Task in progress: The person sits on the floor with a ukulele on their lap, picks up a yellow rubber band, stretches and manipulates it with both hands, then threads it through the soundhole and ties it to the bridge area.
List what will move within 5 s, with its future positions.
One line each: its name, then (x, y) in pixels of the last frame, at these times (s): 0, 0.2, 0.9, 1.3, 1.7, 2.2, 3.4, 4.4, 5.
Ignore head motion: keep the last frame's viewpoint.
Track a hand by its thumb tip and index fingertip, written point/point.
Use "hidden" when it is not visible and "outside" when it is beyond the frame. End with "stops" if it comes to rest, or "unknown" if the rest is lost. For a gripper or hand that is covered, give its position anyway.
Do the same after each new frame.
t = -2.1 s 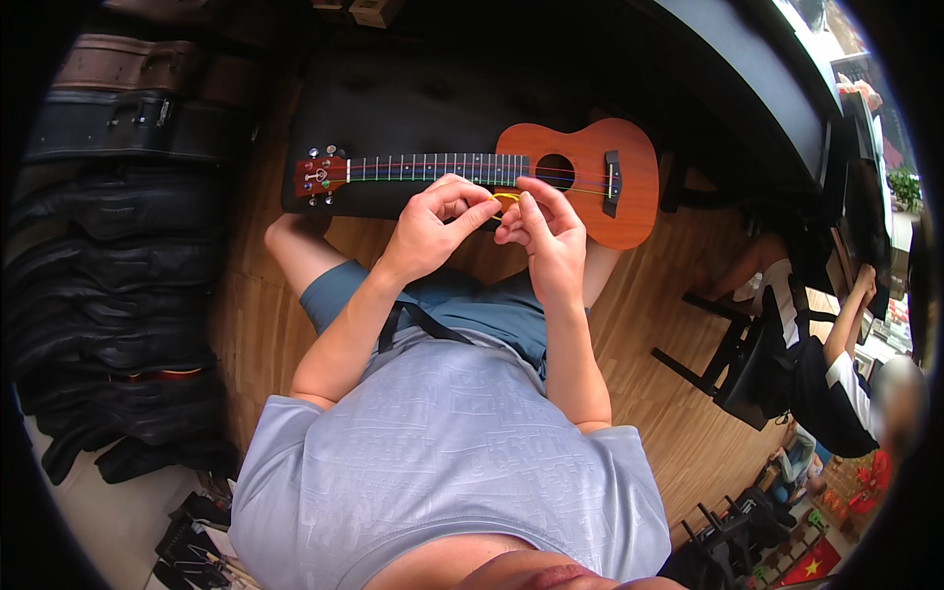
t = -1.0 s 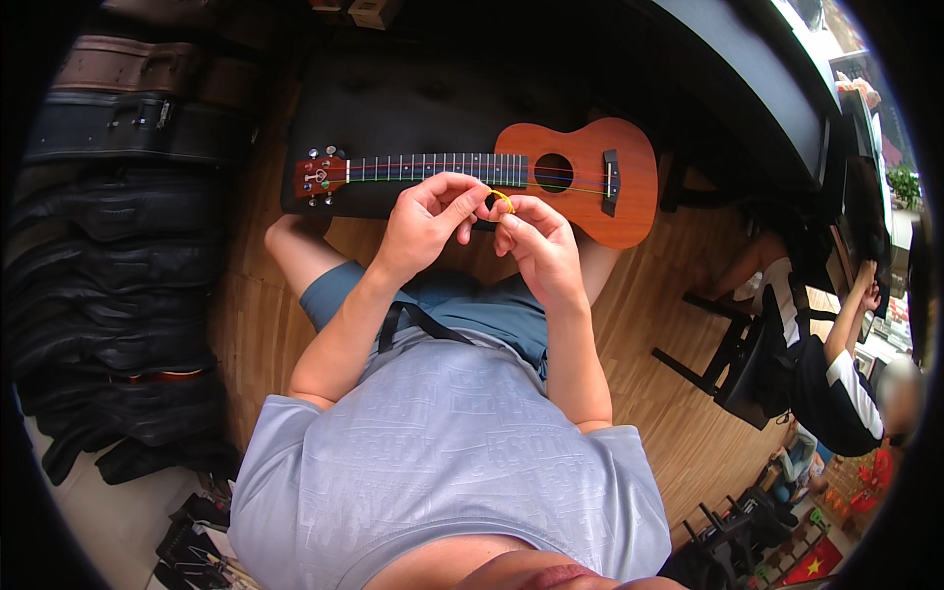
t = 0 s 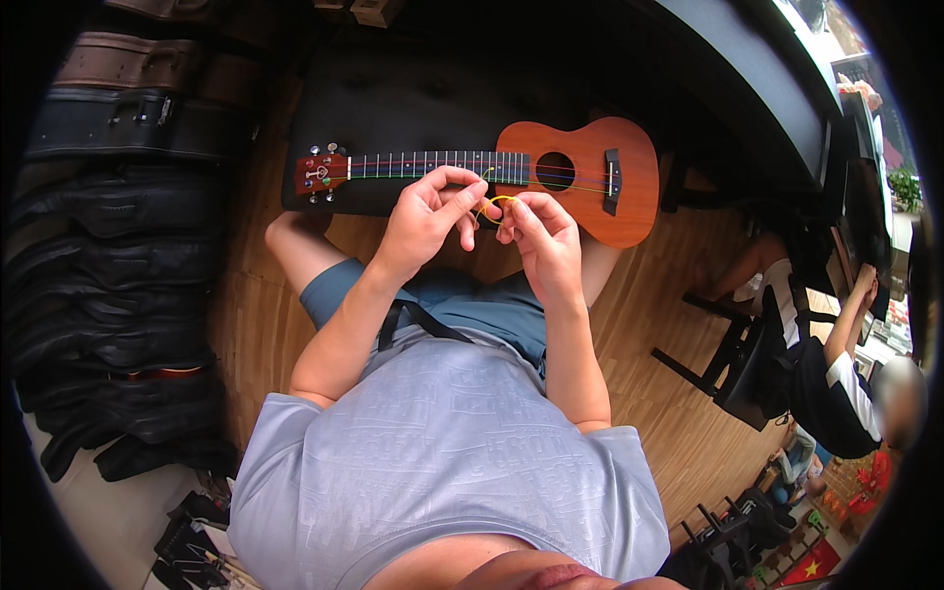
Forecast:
coiled yellow ukulele string: (497, 206) (497, 208) (498, 194) (495, 192) (497, 198) (493, 201) (484, 187) (486, 190) (485, 205)
left hand: (478, 190)/(483, 182) (480, 194)/(484, 188) (483, 200)/(490, 188) (482, 199)/(490, 183) (484, 203)/(490, 193) (475, 204)/(491, 211) (461, 176)/(478, 178) (463, 184)/(477, 180) (477, 195)/(485, 191)
right hand: (521, 206)/(511, 201) (519, 205)/(508, 200) (508, 202)/(511, 191) (501, 208)/(508, 197) (504, 206)/(511, 196) (507, 205)/(506, 194) (548, 195)/(542, 192) (506, 206)/(501, 201) (500, 209)/(498, 193)

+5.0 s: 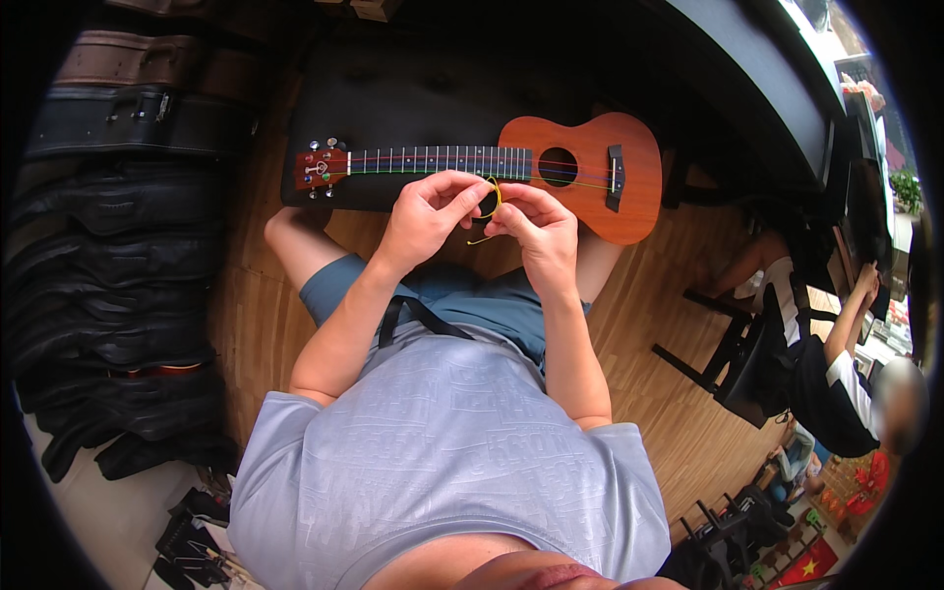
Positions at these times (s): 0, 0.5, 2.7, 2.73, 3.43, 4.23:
right hand: (502, 206)/(500, 189) (518, 191)/(517, 188) (519, 198)/(516, 181) (518, 197)/(515, 181) (507, 209)/(502, 198) (502, 207)/(498, 197)

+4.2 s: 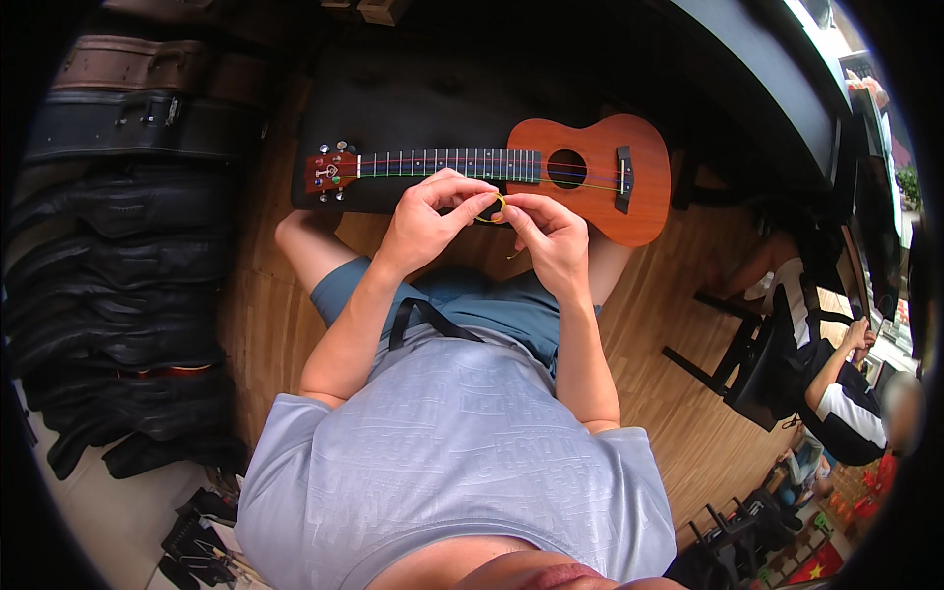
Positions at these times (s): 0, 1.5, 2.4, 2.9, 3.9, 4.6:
coiled yellow ukulele string: (491, 208) (505, 205) (519, 208) stops
left hand: (485, 199)/(491, 190) (473, 187)/(477, 186) (471, 190)/(487, 197) (486, 205)/(494, 189) (465, 189)/(458, 207) (497, 237)/(496, 232)
right hand: (511, 210)/(507, 199) (540, 192)/(533, 188) (538, 199)/(527, 185) (534, 203)/(513, 195) (548, 193)/(534, 183) (540, 197)/(536, 168)

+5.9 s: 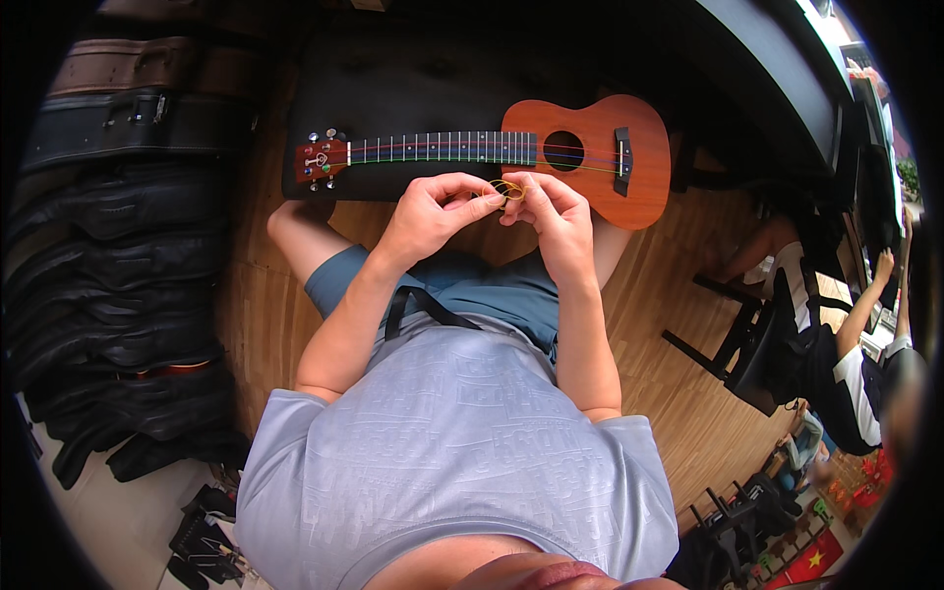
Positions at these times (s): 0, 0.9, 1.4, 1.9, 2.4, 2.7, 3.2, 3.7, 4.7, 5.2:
coiled yellow ukulele string: (504, 190) (500, 207) (498, 208) (501, 221) (500, 211) (492, 198) (483, 180) (497, 213) (465, 233) (473, 227)
left hand: (491, 202)/(494, 195) (474, 194)/(490, 202) (475, 206)/(493, 202) (495, 223)/(498, 210) (490, 212)/(497, 200) (477, 200)/(477, 192) (471, 182)/(469, 169) (486, 199)/(490, 197) (467, 236)/(466, 228) (473, 227)/(473, 224)
right hand: (526, 180)/(506, 178) (523, 190)/(503, 190) (521, 191)/(501, 188) (509, 205)/(510, 205) (510, 209)/(513, 198) (514, 198)/(505, 173) (537, 170)/(528, 167) (554, 219)/(544, 222) (472, 242)/(472, 232) (475, 233)/(478, 227)

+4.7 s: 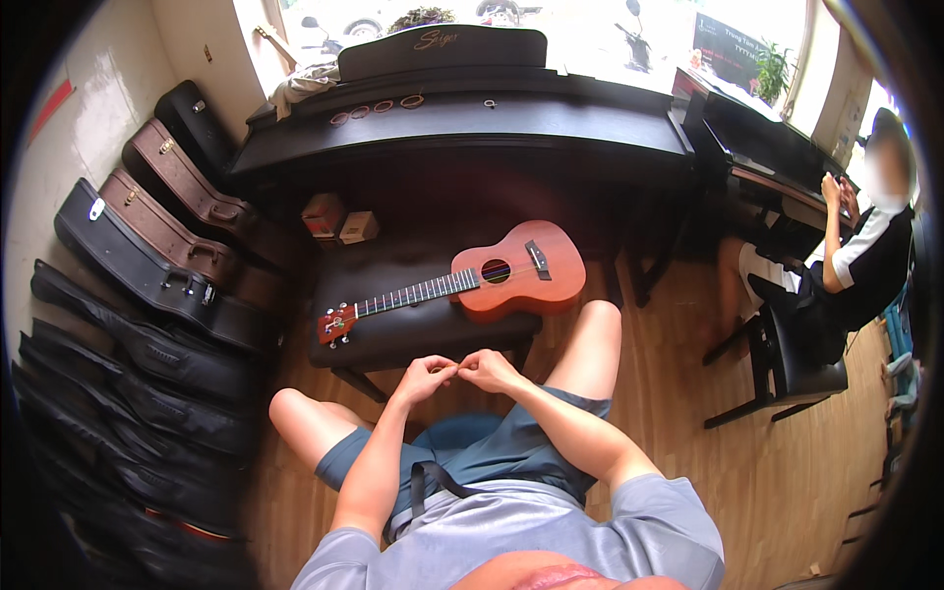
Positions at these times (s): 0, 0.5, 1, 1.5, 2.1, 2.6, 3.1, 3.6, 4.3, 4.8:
coiled yellow ukulele string: (456, 370) (470, 385) hidden hidden hidden hidden (461, 351) (452, 349) (456, 359) (463, 365)
left hand: (457, 370)/(456, 368) (470, 384)/(470, 385) (479, 392)/(476, 399) (487, 388)/(479, 398) (490, 391)/(485, 398) (479, 377)/(478, 377) (437, 361)/(437, 357) (451, 357)/(454, 351) (459, 363)/(462, 364) (446, 355)/(451, 353)
right hand: (462, 373)/(462, 370) (471, 386)/(475, 385) (479, 388)/(484, 388) (485, 387)/(491, 388) (492, 387)/(494, 385) (487, 374)/(488, 373) (470, 352)/(467, 361) (464, 360)/(463, 369) (465, 354)/(461, 355) (492, 340)/(489, 346)

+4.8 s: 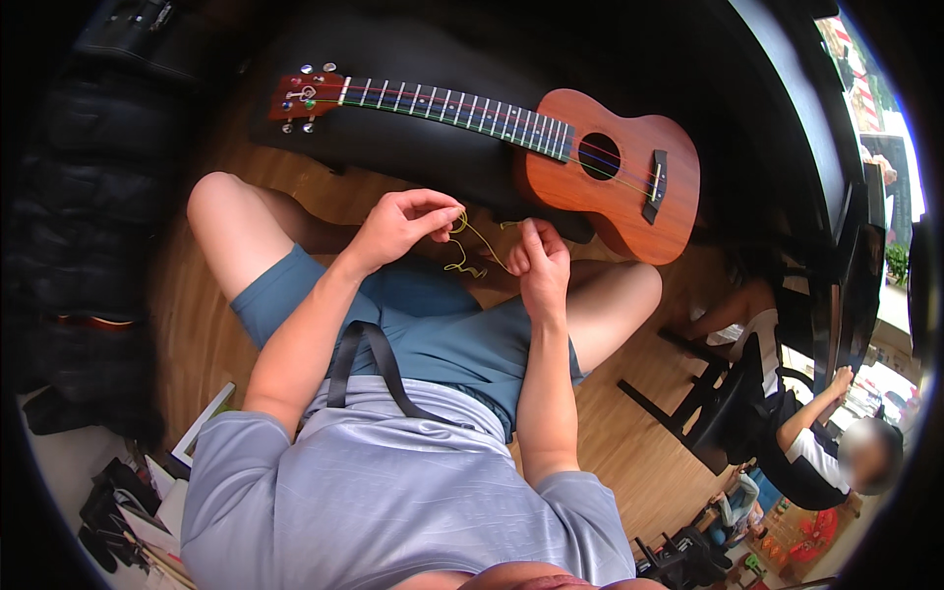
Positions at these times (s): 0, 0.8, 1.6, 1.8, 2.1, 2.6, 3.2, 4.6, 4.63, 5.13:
coiled yellow ukulele string: (466, 237) (460, 231) (453, 223) (454, 220) (459, 228) (464, 222) (462, 216) (469, 226) (468, 228) (446, 225)
left hand: (451, 216)/(459, 212) (456, 223)/(454, 209) (449, 206)/(451, 195) (449, 203)/(449, 194) (456, 213)/(457, 207) (458, 232)/(467, 208) (458, 224)/(457, 200) (443, 215)/(451, 200) (445, 215)/(453, 200) (456, 229)/(458, 208)
right hand: (523, 228)/(514, 226) (480, 241)/(478, 235) (477, 243)/(482, 228) (484, 238)/(487, 231) (467, 249)/(466, 242) (477, 239)/(478, 237) (471, 243)/(466, 233) (526, 232)/(517, 233) (526, 233)/(517, 233) (515, 230)/(503, 225)

